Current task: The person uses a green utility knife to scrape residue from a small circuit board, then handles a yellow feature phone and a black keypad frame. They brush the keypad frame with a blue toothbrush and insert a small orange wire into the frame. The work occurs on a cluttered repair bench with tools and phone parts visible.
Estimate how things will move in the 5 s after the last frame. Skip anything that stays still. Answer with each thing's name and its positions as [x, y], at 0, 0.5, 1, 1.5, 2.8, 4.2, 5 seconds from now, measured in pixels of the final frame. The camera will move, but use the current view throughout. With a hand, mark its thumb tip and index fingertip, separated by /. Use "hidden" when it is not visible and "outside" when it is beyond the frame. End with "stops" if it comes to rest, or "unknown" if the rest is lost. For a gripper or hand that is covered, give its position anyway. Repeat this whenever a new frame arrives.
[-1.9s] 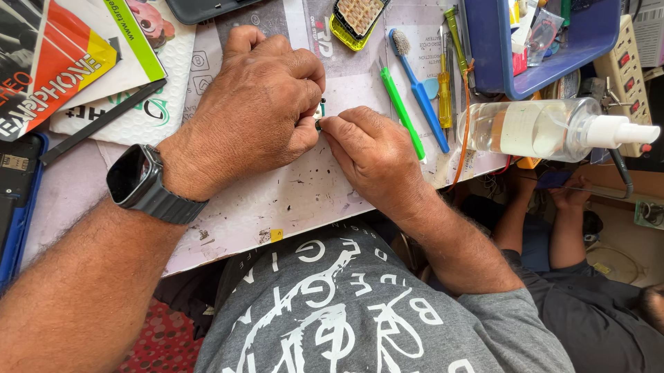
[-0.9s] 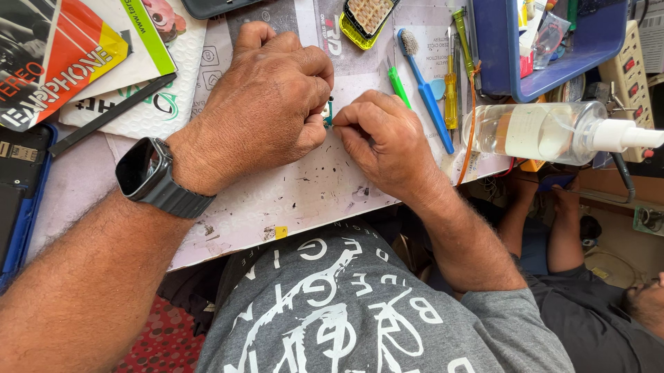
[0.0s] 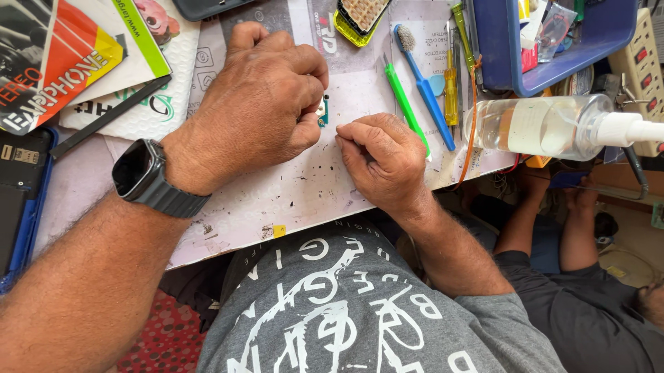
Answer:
right hand: [341, 135]/[344, 129] [342, 137]/[345, 129] [332, 134]/[336, 125] [324, 133]/[327, 123] [331, 126]/[333, 120] [350, 128]/[349, 113] [345, 132]/[359, 124]

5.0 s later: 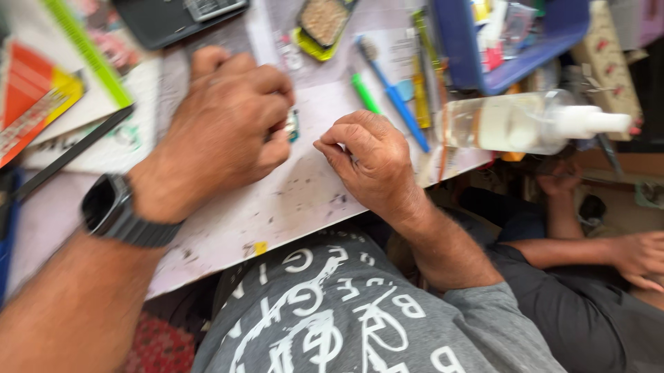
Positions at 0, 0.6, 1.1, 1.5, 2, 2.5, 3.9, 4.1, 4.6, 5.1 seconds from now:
green utility knife: [365, 96] [365, 96] [380, 107] [379, 175] [366, 168] [363, 168] [358, 170] stops
right hand: [317, 141]/[329, 133] [390, 91]/[399, 79] [384, 124]/[385, 86] [350, 169]/[345, 153] [342, 160]/[340, 140] [337, 161]/[336, 140] [334, 166]/[328, 145] stops

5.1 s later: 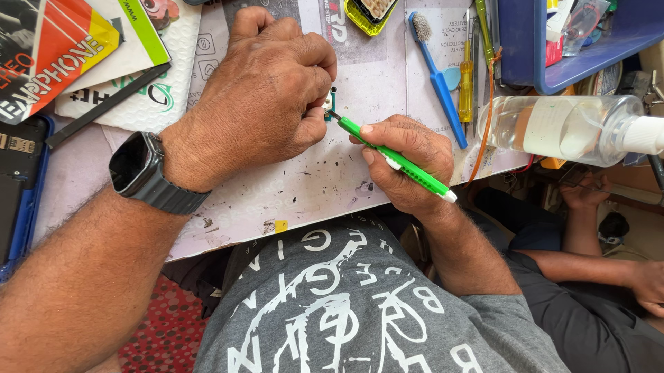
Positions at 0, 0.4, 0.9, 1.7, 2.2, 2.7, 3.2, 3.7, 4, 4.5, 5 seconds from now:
green utility knife: [394, 156] [394, 156] [394, 157] [394, 157] [392, 157] [391, 158] [389, 157] [388, 158] [386, 160] [383, 157] [381, 156]
small phone circuit board with white keypad sheet: [329, 104] [327, 102] [327, 103] [327, 104] [328, 103] [326, 104] [321, 108] [310, 102] [307, 103] [307, 99] [306, 94]
left hand: [317, 110]/[310, 110] [314, 109]/[306, 113] [314, 109]/[305, 114] [314, 102]/[313, 102] [325, 105]/[316, 101] [321, 106]/[314, 102] [310, 117]/[312, 99] [296, 126]/[307, 120] [295, 127]/[307, 119] [298, 131]/[312, 120] [300, 133]/[315, 114]
right hand: [367, 149]/[366, 128] [365, 149]/[364, 128] [365, 150]/[363, 127] [368, 149]/[362, 128] [364, 150]/[362, 129] [364, 150]/[360, 130] [361, 146]/[359, 128] [360, 147]/[359, 130] [355, 151]/[355, 134] [353, 149]/[353, 129] [350, 148]/[350, 127]

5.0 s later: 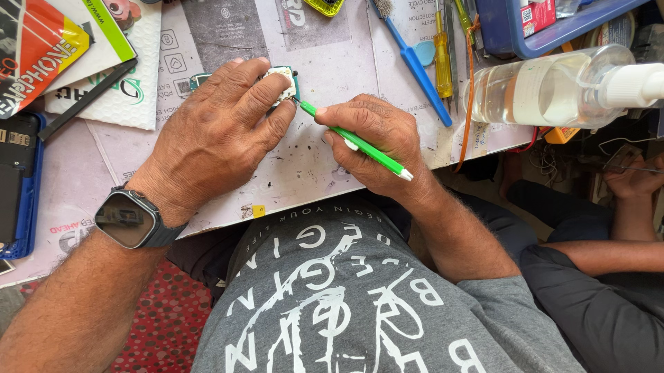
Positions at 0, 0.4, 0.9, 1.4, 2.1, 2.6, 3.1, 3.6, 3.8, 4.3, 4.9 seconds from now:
green utility knife: [354, 139] [354, 140] [357, 141] [371, 130] [371, 131] [372, 131] [374, 107] [346, 62] [346, 62] [369, 98] [373, 96]
small phone circuit board with white keypad sheet: [278, 85] [279, 85] [279, 85] [280, 86] [278, 89] [276, 91] [280, 95] [279, 96] [282, 96] [285, 98] [287, 100]
left hand: [277, 123]/[289, 103] [272, 126]/[286, 103] [270, 123]/[286, 102] [273, 122]/[288, 107] [270, 125]/[286, 111] [276, 129]/[279, 127] [270, 121]/[281, 116] [271, 121]/[284, 110] [269, 123]/[275, 105] stops
right hand: [327, 134]/[320, 112] [326, 135]/[319, 114] [329, 135]/[324, 115] [342, 125]/[338, 99] [341, 126]/[340, 100] [342, 125]/[341, 99] [365, 103]/[354, 77] [322, 119]/[315, 91] [324, 121]/[326, 92] [362, 122]/[367, 74] [368, 116]/[375, 71]

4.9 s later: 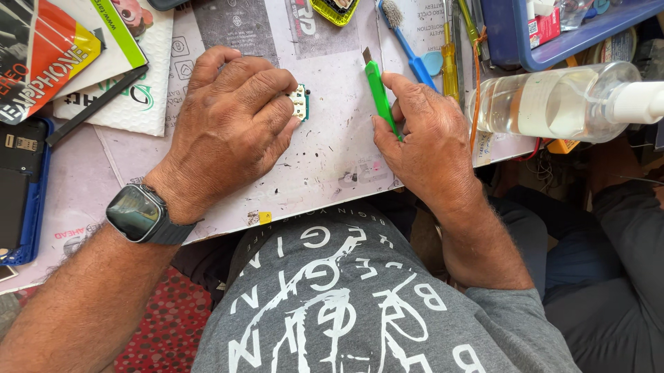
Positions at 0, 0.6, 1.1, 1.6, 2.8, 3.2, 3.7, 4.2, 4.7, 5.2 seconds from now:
green utility knife: [382, 99] [385, 116] [447, 134] [378, 174] [361, 164] stops
right hand: [375, 120]/[384, 75] [384, 129]/[392, 107] [415, 172]/[401, 114] [346, 161]/[338, 139] [330, 149]/[333, 135] stops

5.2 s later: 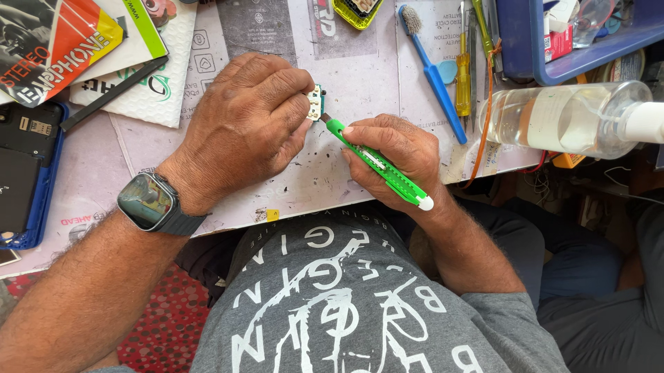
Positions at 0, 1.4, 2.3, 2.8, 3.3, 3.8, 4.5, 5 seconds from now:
left hand: [309, 120]/[306, 101] [307, 116]/[299, 110] [305, 118]/[296, 110] [307, 118]/[298, 108] [306, 119]/[297, 111] stops

